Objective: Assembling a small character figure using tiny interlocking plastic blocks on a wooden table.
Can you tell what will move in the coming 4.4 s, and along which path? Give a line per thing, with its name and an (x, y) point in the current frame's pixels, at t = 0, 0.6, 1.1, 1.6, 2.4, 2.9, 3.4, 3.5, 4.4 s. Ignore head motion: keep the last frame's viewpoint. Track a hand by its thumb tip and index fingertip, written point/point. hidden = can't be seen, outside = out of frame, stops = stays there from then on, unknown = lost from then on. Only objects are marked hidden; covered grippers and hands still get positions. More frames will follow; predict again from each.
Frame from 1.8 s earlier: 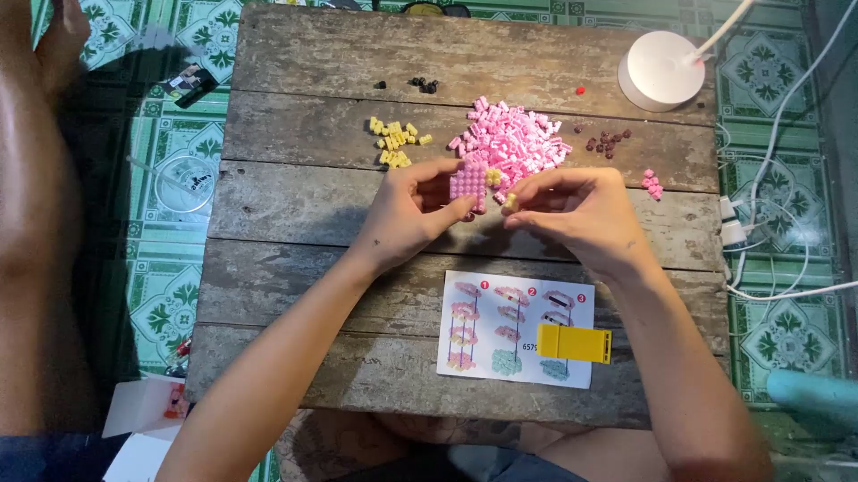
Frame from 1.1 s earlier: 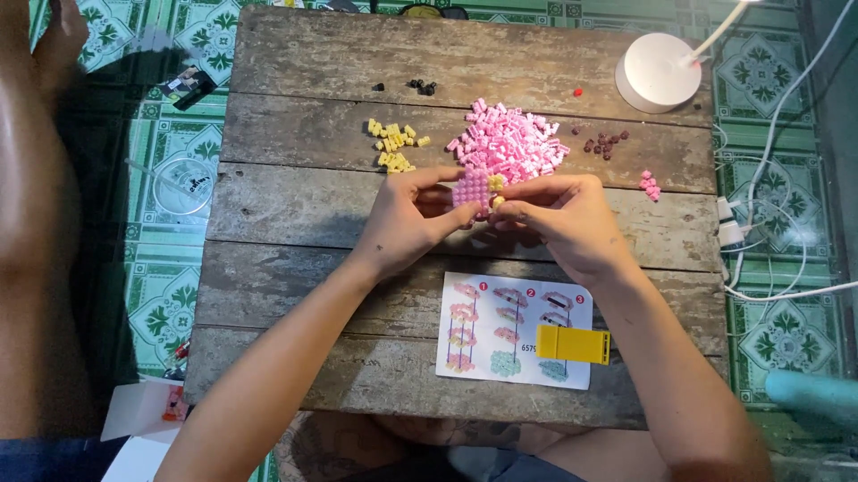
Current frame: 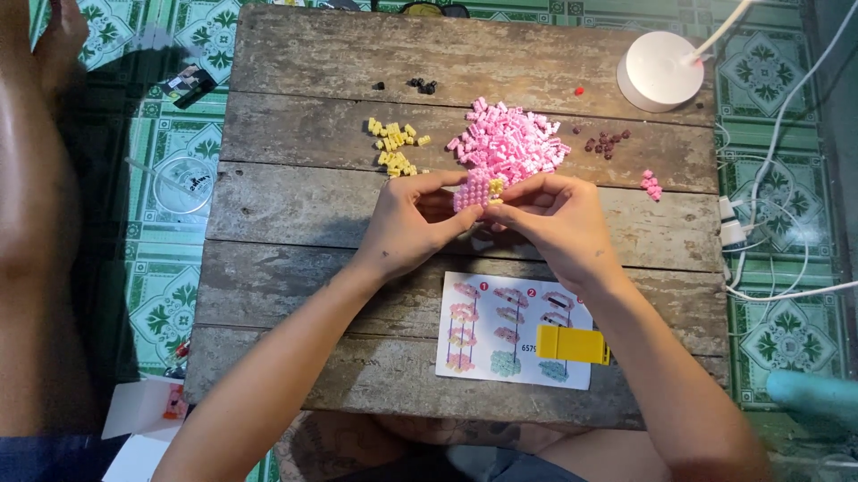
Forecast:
pink block figure with yellow feet: (475, 191) (473, 191) (464, 248) (464, 252) (425, 235) (388, 229) stops
instruction sheet: (515, 331) (512, 352) (507, 352) (510, 347) (514, 338) (518, 340) (533, 336) stops
yellow brick separator tool: (572, 344) (571, 353) (558, 353) (561, 353) (566, 350) (569, 352) (547, 353) stops
small yellow foot block: (495, 202) (491, 204) hidden hidden hidden (317, 211) stops
left hand: (479, 212)/(475, 177) (475, 206)/(469, 173) (452, 246)/(472, 227) (457, 298)/(460, 238) (410, 268)/(419, 225) (459, 362)/(473, 329) (446, 334)/(467, 298) (418, 292)/(430, 254) (383, 179)/(387, 173)
right hand: (485, 212)/(497, 193) (484, 214)/(508, 192) (514, 377)/(499, 333) (526, 370)/(517, 322) (528, 365)/(532, 318) (569, 367)/(558, 345) (541, 374)/(542, 356) (534, 357)/(537, 338) (448, 172)/(440, 160)

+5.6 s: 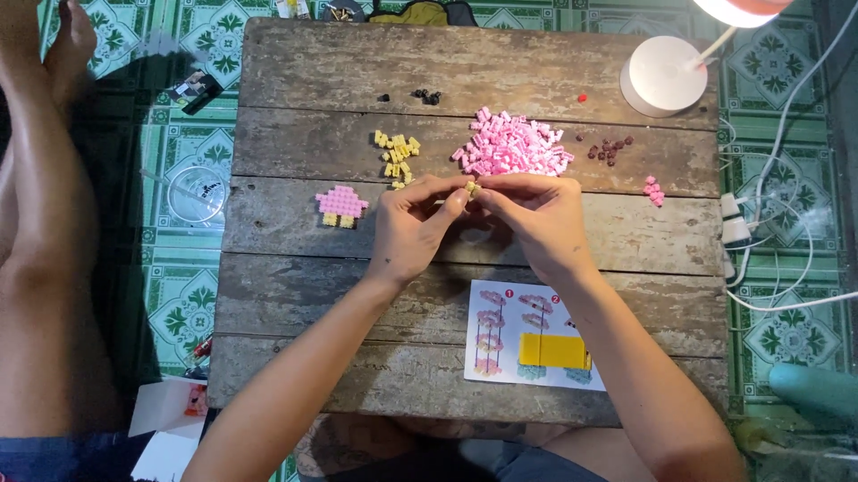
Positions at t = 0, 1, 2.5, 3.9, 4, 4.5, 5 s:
small yellow block assembly: (472, 189) (416, 160) (482, 202) (463, 238) (455, 249) (443, 264) (443, 264)
left hand: (468, 194)/(468, 178) (407, 165)/(416, 145) (475, 208)/(475, 185) (429, 175)/(439, 171) (387, 153)/(399, 155) (376, 181)/(391, 166) (380, 177)/(388, 160)
right hand: (476, 194)/(478, 175) (442, 189)/(443, 172) (485, 206)/(487, 187) (466, 236)/(463, 225) (464, 256)/(459, 244) (443, 225)/(436, 214) (429, 179)/(419, 181)

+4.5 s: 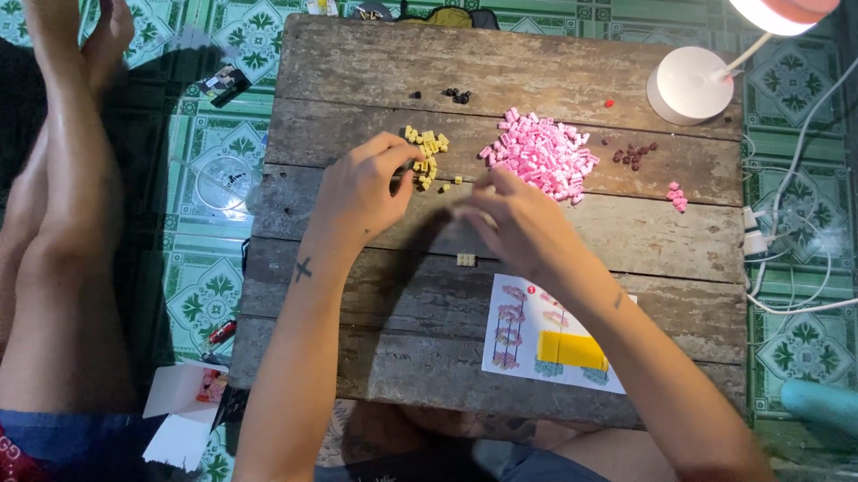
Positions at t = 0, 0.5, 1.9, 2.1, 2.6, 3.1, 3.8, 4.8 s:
tiny yellow brick: hidden hidden (488, 174) (516, 233) stops
left hand: (406, 174)/(421, 160) (409, 171)/(418, 154) (434, 182)/(432, 180) (451, 196)/(461, 186) (475, 192)/(484, 182) (537, 207)/(537, 193) stops
right hand: (468, 220)/(463, 209) (455, 176)/(445, 177) (486, 186)/(487, 172) (519, 248)/(513, 232) (535, 242)/(524, 228) (545, 210)/(550, 194) (544, 210)/(549, 188) (539, 213)/(545, 188)

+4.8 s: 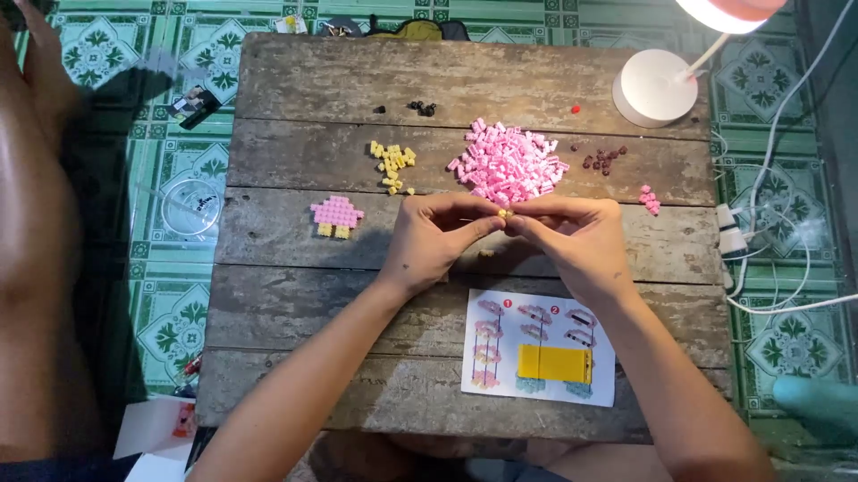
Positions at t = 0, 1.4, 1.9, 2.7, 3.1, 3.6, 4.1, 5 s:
small yellow block assembly: (444, 277) (444, 277) (444, 277) (444, 277) hidden hidden hidden (452, 245)
small yellow block assembly: (504, 214) (496, 219) (481, 200) (500, 213) (501, 215) (503, 221) (513, 220) (533, 266)
left hand: (504, 220)/(501, 203) (485, 220)/(492, 205) (481, 210)/(483, 187) (496, 224)/(493, 201) (498, 227)/(497, 206) (503, 235)/(502, 212) (482, 235)/(490, 224) (466, 253)/(461, 237)
right hand: (506, 227)/(511, 201) (498, 233)/(504, 221) (501, 245)/(490, 231) (503, 226)/(506, 201) (502, 226)/(506, 204) (505, 227)/(509, 204) (516, 229)/(520, 211) (523, 224)/(521, 202)

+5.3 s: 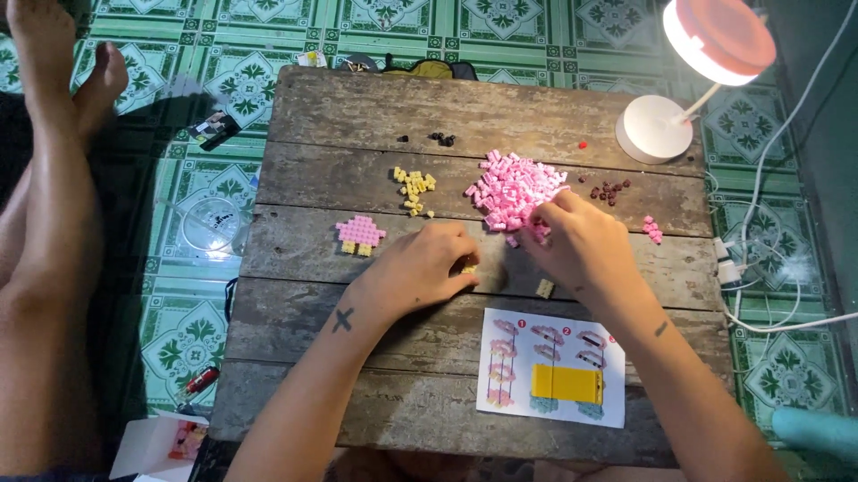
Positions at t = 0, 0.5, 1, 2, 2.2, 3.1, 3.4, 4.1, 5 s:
instruction sheet: (552, 367) (552, 367) (552, 367) (552, 367) (552, 367) (552, 367) (552, 367) (540, 414) (539, 417)
yellow brick separator tool: (567, 383) (567, 383) (567, 383) (567, 383) (567, 383) (567, 383) (567, 383) (564, 431) (563, 431)
small yellow block assembly: (469, 269) (469, 270) (479, 269) (481, 274) (480, 273) (481, 270) (485, 270) stops
small yellow block assembly: (544, 288) (544, 288) hidden hidden hidden (544, 287) (539, 285) (506, 275) (499, 272)
tiny pink brick: hidden hidden (509, 266) (491, 270) (491, 270) (490, 269) (491, 269) (497, 268) hidden
right hand: (520, 237)/(538, 226) (529, 236)/(527, 225) (513, 275)/(504, 266) (495, 285)/(495, 275) (497, 285)/(495, 275) (535, 304)/(540, 287) (535, 292)/(535, 286) (513, 287)/(508, 271) (510, 288)/(503, 270)

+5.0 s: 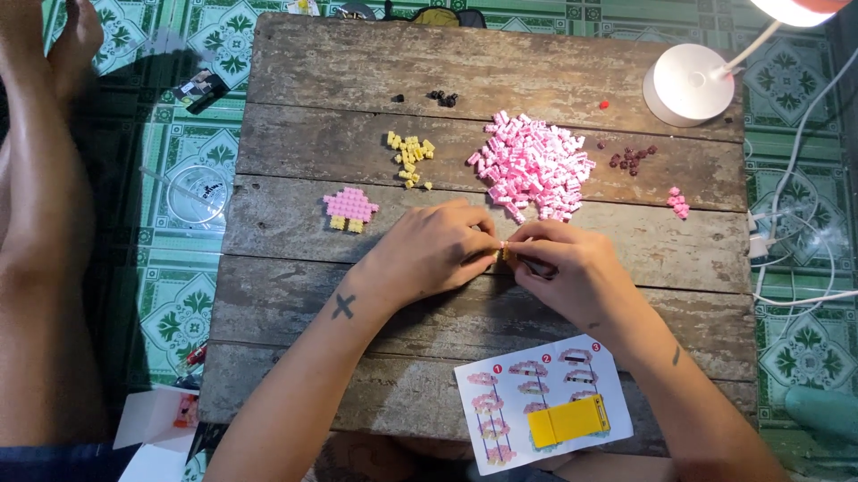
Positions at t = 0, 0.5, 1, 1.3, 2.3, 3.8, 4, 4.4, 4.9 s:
instruction sheet: (543, 403) (543, 403) (541, 408) (543, 386) (561, 353) stops
yellow brick separator tool: (568, 420) (568, 420) (564, 414) (566, 395) (574, 356) stops
tiny pink brick: hidden hidden hidden hidden hidden (549, 213) (554, 246) (548, 253) (543, 251)
left hand: (490, 258)/(483, 257) (487, 256)/(497, 245) (491, 257)/(493, 248) (489, 255)/(496, 248) (485, 252)/(493, 245) (485, 265)/(494, 247) (485, 263)/(499, 239) (486, 264)/(490, 252) (488, 261)/(483, 262)
right hand: (516, 268)/(509, 248) (561, 364)/(539, 325) (541, 410)/(530, 375) (547, 387)/(541, 354) (554, 353)/(556, 331) (554, 222)/(556, 213) (552, 263)/(553, 244) (562, 268)/(558, 246) (544, 292)/(534, 275)

